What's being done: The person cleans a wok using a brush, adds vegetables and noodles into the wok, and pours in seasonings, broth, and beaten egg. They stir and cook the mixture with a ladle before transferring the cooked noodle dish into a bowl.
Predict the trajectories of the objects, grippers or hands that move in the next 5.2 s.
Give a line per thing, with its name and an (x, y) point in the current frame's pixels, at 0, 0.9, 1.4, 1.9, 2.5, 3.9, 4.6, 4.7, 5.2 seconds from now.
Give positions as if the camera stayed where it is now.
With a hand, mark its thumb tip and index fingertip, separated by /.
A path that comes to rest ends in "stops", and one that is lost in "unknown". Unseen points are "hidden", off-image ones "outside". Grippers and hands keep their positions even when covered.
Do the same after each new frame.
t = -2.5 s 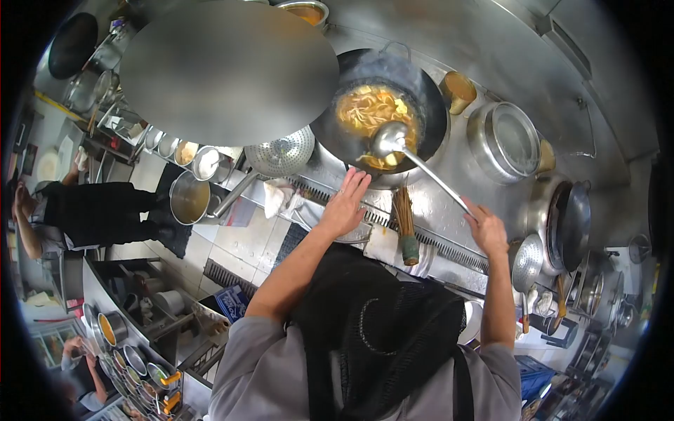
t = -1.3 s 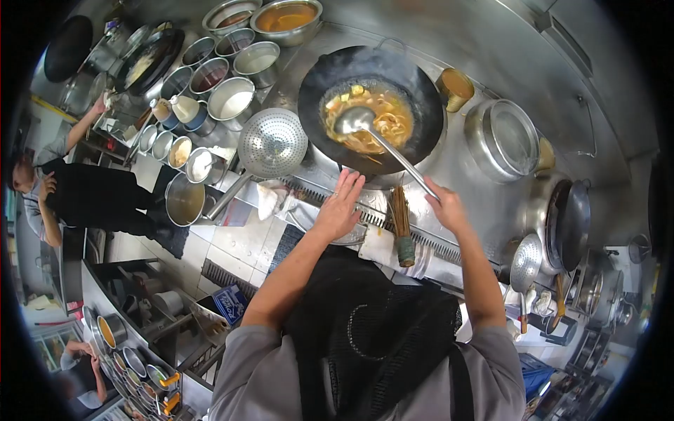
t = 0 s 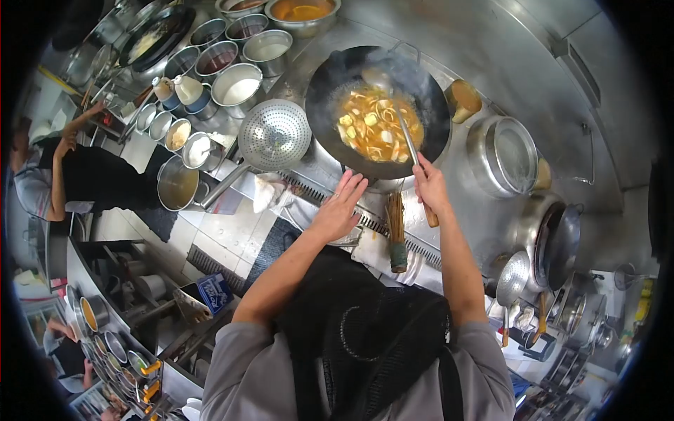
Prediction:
long steel ladle with wooden handle: (404, 132) (462, 193) (419, 137) (407, 152) (411, 144) (452, 173) (392, 141) (387, 145) (442, 183)
right hand: (416, 168)/(419, 156) (496, 245)/(496, 221) (428, 182)/(429, 168) (428, 183)/(424, 174) (419, 187)/(423, 171) (502, 229)/(499, 206) (407, 186)/(412, 169) (404, 191)/(409, 177) (482, 233)/(482, 213)

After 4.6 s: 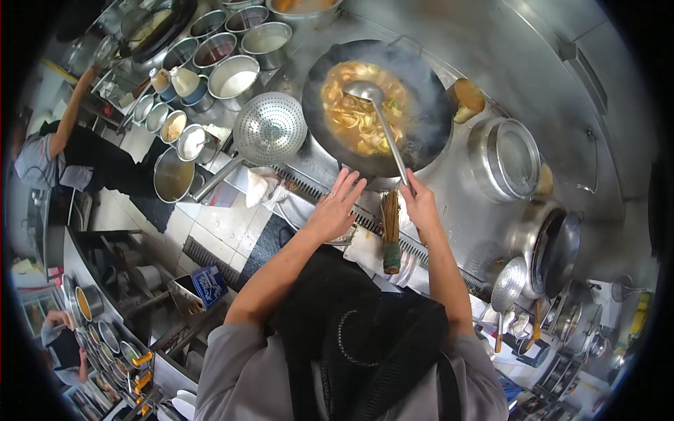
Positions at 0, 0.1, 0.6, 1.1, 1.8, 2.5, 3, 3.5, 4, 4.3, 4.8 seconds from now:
long steel ladle with wooden handle: (390, 139) (384, 143) (439, 184) (429, 166) (393, 140) (473, 187) (414, 157) (424, 132) (415, 159) (419, 165) (420, 146)
right hand: (403, 186)/(409, 168) (400, 190)/(406, 176) (478, 239)/(480, 218) (450, 214)/(453, 198) (409, 179)/(409, 165) (509, 247)/(512, 223) (434, 212)/(438, 194) (425, 178)/(430, 166) (419, 208)/(421, 194) (414, 206)/(425, 192) (415, 191)/(427, 179)

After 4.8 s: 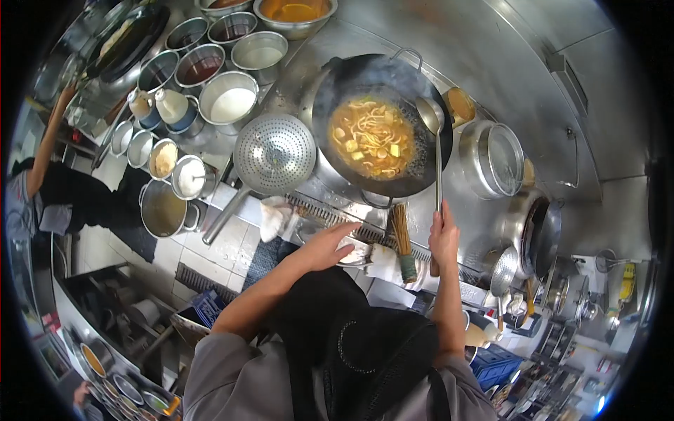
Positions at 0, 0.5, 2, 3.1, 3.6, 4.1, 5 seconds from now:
long steel ladle with wooden handle: (438, 171) (396, 178) (429, 206) (95, 385) (95, 388) (91, 387) (107, 368)
left hand: (351, 248)/(359, 223) (321, 249)/(332, 228) (291, 286)/(284, 267) (184, 383)/(179, 379) (178, 386)/(173, 381) (179, 387)/(172, 383) (193, 371)/(185, 364)
right hand: (437, 214)/(444, 201) (421, 234)/(423, 213) (440, 261)/(443, 241) (99, 385)/(94, 372) (92, 385)/(94, 381) (88, 383)/(90, 381) (123, 373)/(121, 363)

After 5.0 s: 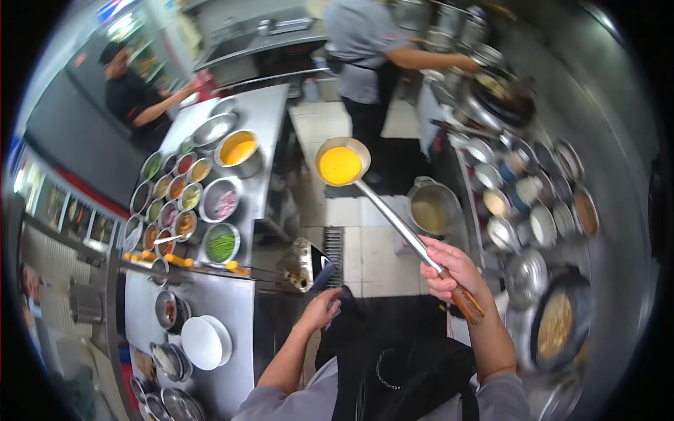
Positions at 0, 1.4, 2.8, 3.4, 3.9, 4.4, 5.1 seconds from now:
long steel ladle with wooden handle: (388, 213) (577, 364) (592, 358) (589, 371) (583, 370) hidden (600, 245)
left hand: (339, 302)/(340, 290) (439, 314)/(437, 307) (430, 325)/(428, 317) (435, 321)/(434, 313) (428, 324)/(426, 316) (414, 334)/(413, 328) (433, 271)/(429, 265)
right hand: (433, 250)/(415, 238) (560, 394)/(562, 385) (577, 384)/(580, 376) (575, 391)/(577, 386) (563, 397)/(570, 391) (583, 395)/(597, 390) (593, 260)/(602, 253)

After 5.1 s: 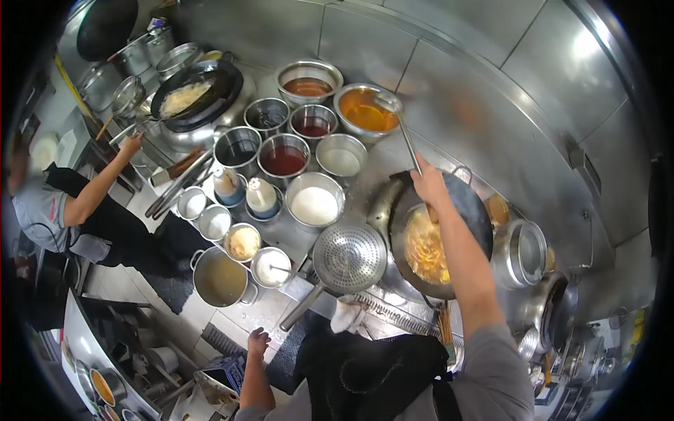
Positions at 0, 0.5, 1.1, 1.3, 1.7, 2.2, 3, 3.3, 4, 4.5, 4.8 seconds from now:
long steel ladle with wooden handle: (409, 145) (460, 246) (535, 289) (559, 296) (465, 315) (527, 308) (479, 334) (469, 338) stops
left hand: (268, 333)/(263, 327) (280, 350)/(280, 351) (307, 368)/(305, 361) (300, 399)/(301, 401) (292, 392)/(294, 391) (285, 388)/(286, 384) (301, 413)/(300, 413) outside/(285, 416) outside outside outside
right hand: (414, 170)/(420, 150) (462, 300)/(472, 276) (515, 350)/(530, 331) (524, 352)/(544, 334) (456, 357)/(471, 341) (488, 354)/(512, 343) (455, 360)/(464, 351) (457, 348)/(465, 341) (387, 378)/(383, 369) (398, 371)/(399, 373) (424, 355)/(425, 356)

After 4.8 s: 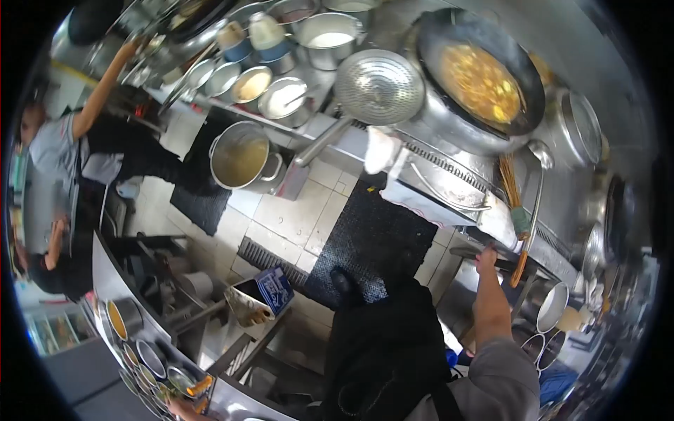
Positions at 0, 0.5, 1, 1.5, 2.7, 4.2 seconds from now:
handful of green vegetable stalks: (178, 362) (155, 298) (482, 42) (501, 67) (484, 92) (484, 92)
crumpled white cloth: (381, 148) (381, 148) (381, 148) (381, 148) (447, 134) (463, 112)
left hand: (168, 387)/(162, 384) (149, 304)/(147, 287) (502, 38)/(493, 32) (517, 46)/(517, 47) (440, 118)/(447, 123) (477, 113)/(467, 109)
right hand: (485, 242)/(486, 244) (465, 243)/(464, 242) (478, 297)/(475, 299) (499, 306)/(494, 308) (551, 290)/(553, 286) (533, 314)/(536, 308)

